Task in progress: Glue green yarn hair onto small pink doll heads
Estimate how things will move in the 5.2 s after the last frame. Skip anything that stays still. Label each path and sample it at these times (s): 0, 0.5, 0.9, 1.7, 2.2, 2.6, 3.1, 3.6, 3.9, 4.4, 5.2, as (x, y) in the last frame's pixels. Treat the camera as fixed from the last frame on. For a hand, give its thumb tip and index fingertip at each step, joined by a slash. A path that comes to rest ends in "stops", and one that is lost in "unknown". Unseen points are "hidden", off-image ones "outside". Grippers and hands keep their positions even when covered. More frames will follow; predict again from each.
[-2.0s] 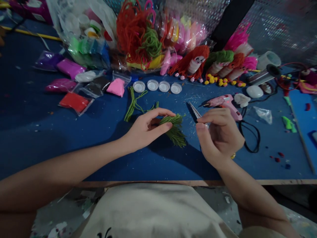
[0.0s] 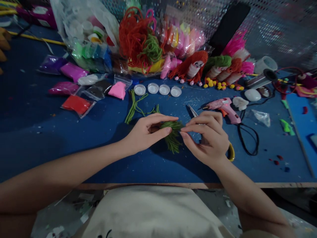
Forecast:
pink doll head with green yarn hair: (169, 132) (170, 130) (171, 130) (172, 128) (176, 128) (183, 134) (195, 107) (183, 110) (177, 114) (178, 114) (175, 117)
left hand: (172, 130)/(178, 121) (173, 131)/(181, 118) (172, 134)/(182, 118) (173, 129)/(176, 112) (177, 130)/(176, 100) (190, 133)/(194, 75) (186, 113)/(181, 110) (191, 119)/(186, 114) (187, 122)/(182, 116) (179, 119)/(178, 121) (182, 123)/(177, 117)
right hand: (182, 130)/(181, 131) (177, 131)/(177, 132) (178, 132)/(175, 131) (194, 121)/(194, 120) (189, 124)/(181, 111) (194, 141)/(182, 118) (198, 120)/(198, 97) (190, 123)/(191, 103) (184, 125)/(184, 108) (185, 123)/(184, 108) (181, 127)/(183, 111)

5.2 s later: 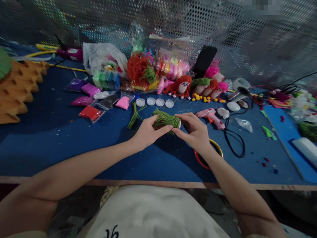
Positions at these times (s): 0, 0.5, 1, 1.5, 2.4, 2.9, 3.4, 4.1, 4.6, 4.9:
pink doll head with green yarn hair: (168, 121) (180, 114) (187, 111) (197, 111) (207, 105) (189, 108) (171, 119) (177, 118) (184, 113) (182, 114)
left hand: (173, 126)/(170, 122) (163, 115)/(162, 116) (156, 108)/(155, 111) (151, 101)/(147, 108) (155, 107)/(155, 106) (154, 118)/(164, 120) (172, 125)/(168, 128) (171, 124)/(169, 121) (164, 118)/(159, 123) (166, 118)/(166, 123)
right hand: (172, 129)/(173, 116) (183, 118)/(186, 108) (193, 115)/(194, 107) (205, 115)/(205, 108) (215, 110)/(214, 109) (189, 116)/(198, 104) (172, 128)/(175, 113) (177, 124)/(181, 112) (184, 118)/(190, 108) (183, 118)/(188, 109)

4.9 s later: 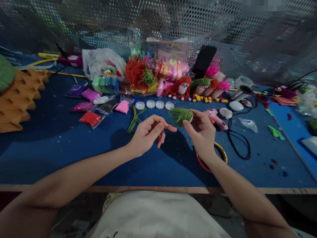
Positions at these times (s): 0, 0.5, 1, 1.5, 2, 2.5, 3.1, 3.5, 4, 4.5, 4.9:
pink doll head with green yarn hair: (182, 116) (199, 108) (199, 108) (189, 113) (168, 124) (156, 127) (156, 127) (158, 126) (158, 126) (160, 128) (160, 128)
scissors with red and yellow handles: (199, 142) (199, 142) (199, 142) (199, 142) (199, 142) (197, 139) (209, 145) (200, 157) stops
left hand: (165, 123)/(166, 127) (173, 135)/(169, 139) (170, 140)/(172, 141) (166, 130)/(169, 134) (171, 120)/(171, 110) (158, 116)/(157, 121) (153, 121)/(149, 120) (157, 133)/(150, 117) (156, 135)/(149, 115) (158, 139)/(150, 117) (158, 138)/(151, 118)
right hand: (184, 121)/(189, 111) (198, 114)/(206, 106) (202, 114)/(206, 105) (192, 116)/(194, 106) (175, 123)/(173, 110) (203, 145)/(206, 149) (204, 152)/(217, 160) (192, 171)/(208, 164) (193, 171)/(210, 166) (192, 171)/(209, 170) (192, 169)/(209, 167)

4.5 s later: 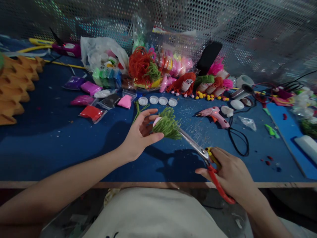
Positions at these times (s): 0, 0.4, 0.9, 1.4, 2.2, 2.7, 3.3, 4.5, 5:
pink doll head with green yarn hair: (166, 124) (166, 124) (166, 124) (165, 124) (162, 124) (168, 135) (175, 126) (177, 122) (178, 117)
scissors with red and yellow handles: (205, 154) (205, 152) (203, 152) (212, 146) (208, 134) (211, 135) stops
left hand: (164, 135)/(156, 113) (165, 134)/(156, 113) (165, 135)/(157, 114) (165, 132)/(156, 114) (162, 127)/(154, 111) (169, 146)/(165, 115) (176, 136)/(175, 103) (156, 117)/(159, 117) (158, 114)/(157, 119)
right hand: (197, 167)/(212, 166) (197, 165)/(212, 163) (196, 166)/(211, 161) (203, 155)/(221, 164) (216, 143)/(218, 140) (172, 145)/(168, 124) (176, 135)/(173, 122) (179, 129)/(182, 116) (178, 126)/(183, 112)

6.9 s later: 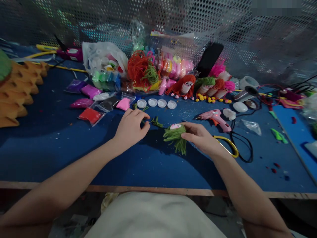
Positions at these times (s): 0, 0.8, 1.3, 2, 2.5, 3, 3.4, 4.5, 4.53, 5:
pink doll head with green yarn hair: (175, 136) (172, 139) (168, 132) (169, 141) stops
bunch of cut green yarn strands: (135, 107) (135, 107) (135, 107) (136, 115) (140, 116) (137, 115) (133, 113) (135, 119) stops
left hand: (147, 121)/(149, 120) (170, 142)/(166, 122) (164, 136)/(163, 119) (139, 115)/(141, 115) (142, 115)/(147, 111) (136, 108)/(141, 96) (136, 113)/(136, 100) (177, 131)/(174, 133) (177, 132)/(174, 134) (173, 134)/(172, 138)
right hand: (178, 134)/(172, 130) (172, 139)/(165, 134) (185, 121)/(180, 119) (181, 122)/(181, 118) (182, 122)/(181, 118) (152, 115)/(150, 118) (141, 114)/(140, 114) (180, 126)/(178, 123) (179, 128)/(177, 125) (175, 131)/(176, 130)

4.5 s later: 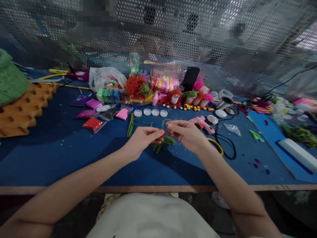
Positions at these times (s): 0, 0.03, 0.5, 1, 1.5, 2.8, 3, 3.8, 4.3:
single green yarn strand: (164, 122) (164, 123) (163, 126) (162, 128) (162, 129) (168, 140) (168, 139) (165, 139) (152, 128)
left hand: (166, 131)/(165, 134) (166, 132)/(166, 135) (164, 135)/(164, 139) (165, 137)/(164, 142) (166, 140)/(165, 144) (169, 150)/(167, 152) (169, 148)/(169, 147) (168, 139)/(167, 143) (153, 130)/(152, 132)
right hand: (167, 126)/(168, 126) (167, 128)/(167, 127) (165, 131)/(167, 131) (165, 132)/(166, 131) (165, 132)/(165, 132) (168, 131)/(175, 127) (168, 132)/(171, 123) (164, 138)/(166, 125) (161, 145)/(159, 133)

